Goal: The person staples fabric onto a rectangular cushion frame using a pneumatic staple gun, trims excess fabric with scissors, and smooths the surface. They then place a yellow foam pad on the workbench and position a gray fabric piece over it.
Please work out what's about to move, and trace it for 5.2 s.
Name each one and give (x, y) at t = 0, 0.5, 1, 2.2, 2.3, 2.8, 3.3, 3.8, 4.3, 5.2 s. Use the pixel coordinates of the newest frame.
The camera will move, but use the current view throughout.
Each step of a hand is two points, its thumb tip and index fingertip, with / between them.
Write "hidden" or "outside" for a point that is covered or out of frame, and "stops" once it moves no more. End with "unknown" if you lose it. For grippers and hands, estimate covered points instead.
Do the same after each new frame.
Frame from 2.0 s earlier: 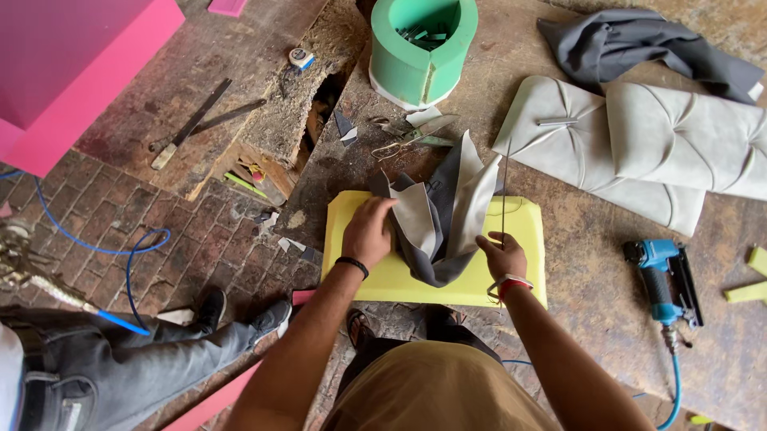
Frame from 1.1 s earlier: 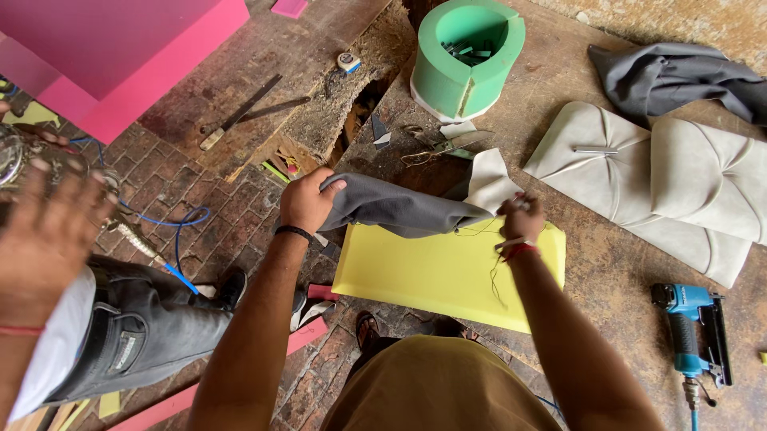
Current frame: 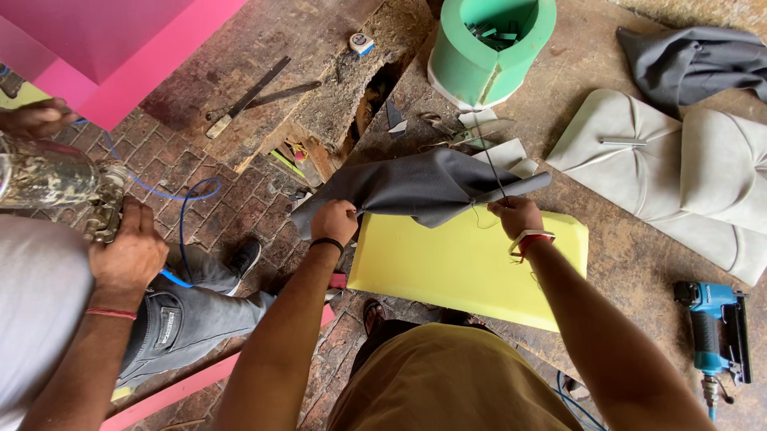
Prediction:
gray fabric piece with white backing: (422, 184) (432, 179) (450, 179) (588, 166) stops
yellow foam-padded board: (465, 261) (465, 261) (465, 261) (465, 262) (462, 262) (483, 243) (496, 206) (492, 197) (491, 200) (499, 199)
long upholstery needle: (495, 175) (496, 165) (561, 156) (589, 250) (590, 247) (763, 339) (630, 430) (551, 345) (528, 342) (438, 303)
left hand: (354, 205)/(355, 204) (365, 186)/(366, 190) (342, 158)/(343, 170) (410, 309)/(429, 269) (404, 295)/(431, 263) (418, 239)/(434, 228) (446, 184)/(468, 156) (466, 191)/(463, 150) stops
right hand: (486, 200)/(488, 205) (479, 201)/(488, 192) (545, 171)/(534, 174) (582, 282)/(577, 276) (583, 281)/(575, 278) (721, 338)/(724, 338) (577, 352)/(550, 358) (546, 307)/(539, 298) (525, 295)/(517, 285) (436, 310)/(426, 300)

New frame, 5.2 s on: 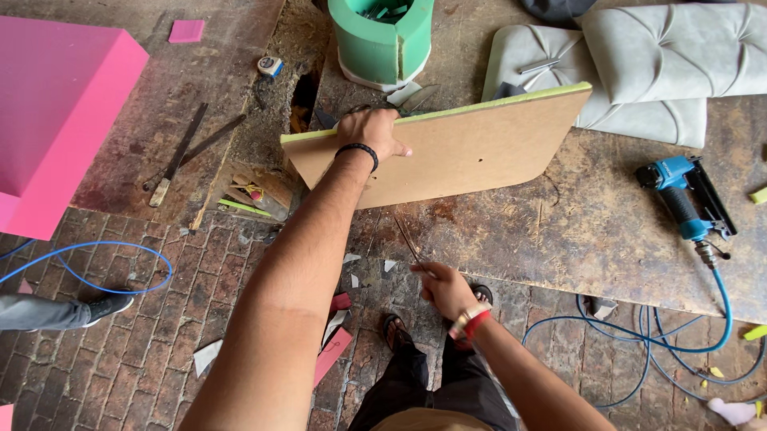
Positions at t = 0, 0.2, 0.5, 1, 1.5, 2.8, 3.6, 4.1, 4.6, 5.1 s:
gray fabric piece with white backing: (508, 91) (508, 91) (508, 91) (508, 91) (508, 91) (453, 146) (442, 191) (427, 191) (420, 200) (432, 198)
yellow foam-padded board: (441, 150) (445, 149) (447, 150) (458, 225) (429, 255) stops
long upholstery needle: (425, 269) (419, 279) (409, 279) (471, 335) (480, 226) hidden (533, 202) (451, 164) (429, 173) (396, 189)
left hand: (411, 157)/(393, 123) (411, 159)/(392, 130) (412, 159)/(392, 132) (403, 251)/(420, 228) (396, 255)/(381, 231) (385, 194)/(386, 194) (353, 284)/(349, 286) (331, 272)/(333, 274) (338, 298)/(345, 298) (338, 299)/(345, 299)
right hand: (425, 276)/(414, 272) (396, 244)/(384, 241) (390, 236)/(379, 232) (493, 351)/(482, 340) (477, 251)/(482, 236) (502, 173)/(499, 159) (526, 219)/(513, 225) (419, 184)/(426, 181) (405, 196)/(411, 196) (380, 210)/(385, 211)

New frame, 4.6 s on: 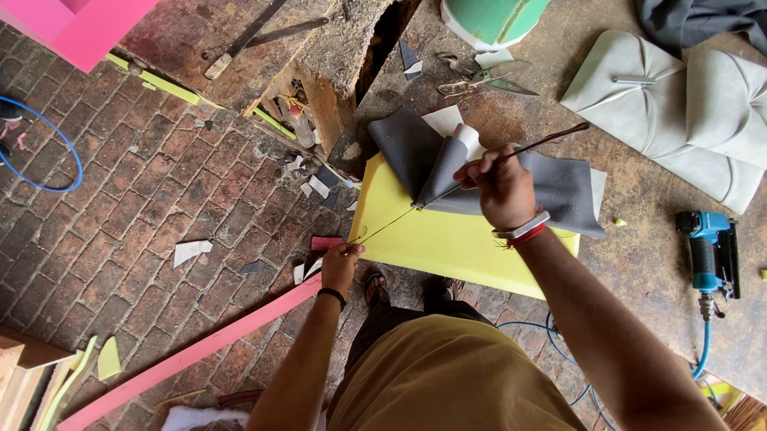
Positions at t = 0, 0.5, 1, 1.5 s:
long upholstery needle: (513, 153) (475, 157) (452, 203) (431, 208)
left hand: (360, 242)/(365, 245) (359, 243)/(365, 245) (353, 239)/(350, 242) (418, 210)/(421, 198)
right hand: (478, 167)/(485, 170) (449, 172)/(456, 175) (433, 204)/(434, 202) (415, 207)/(414, 198)

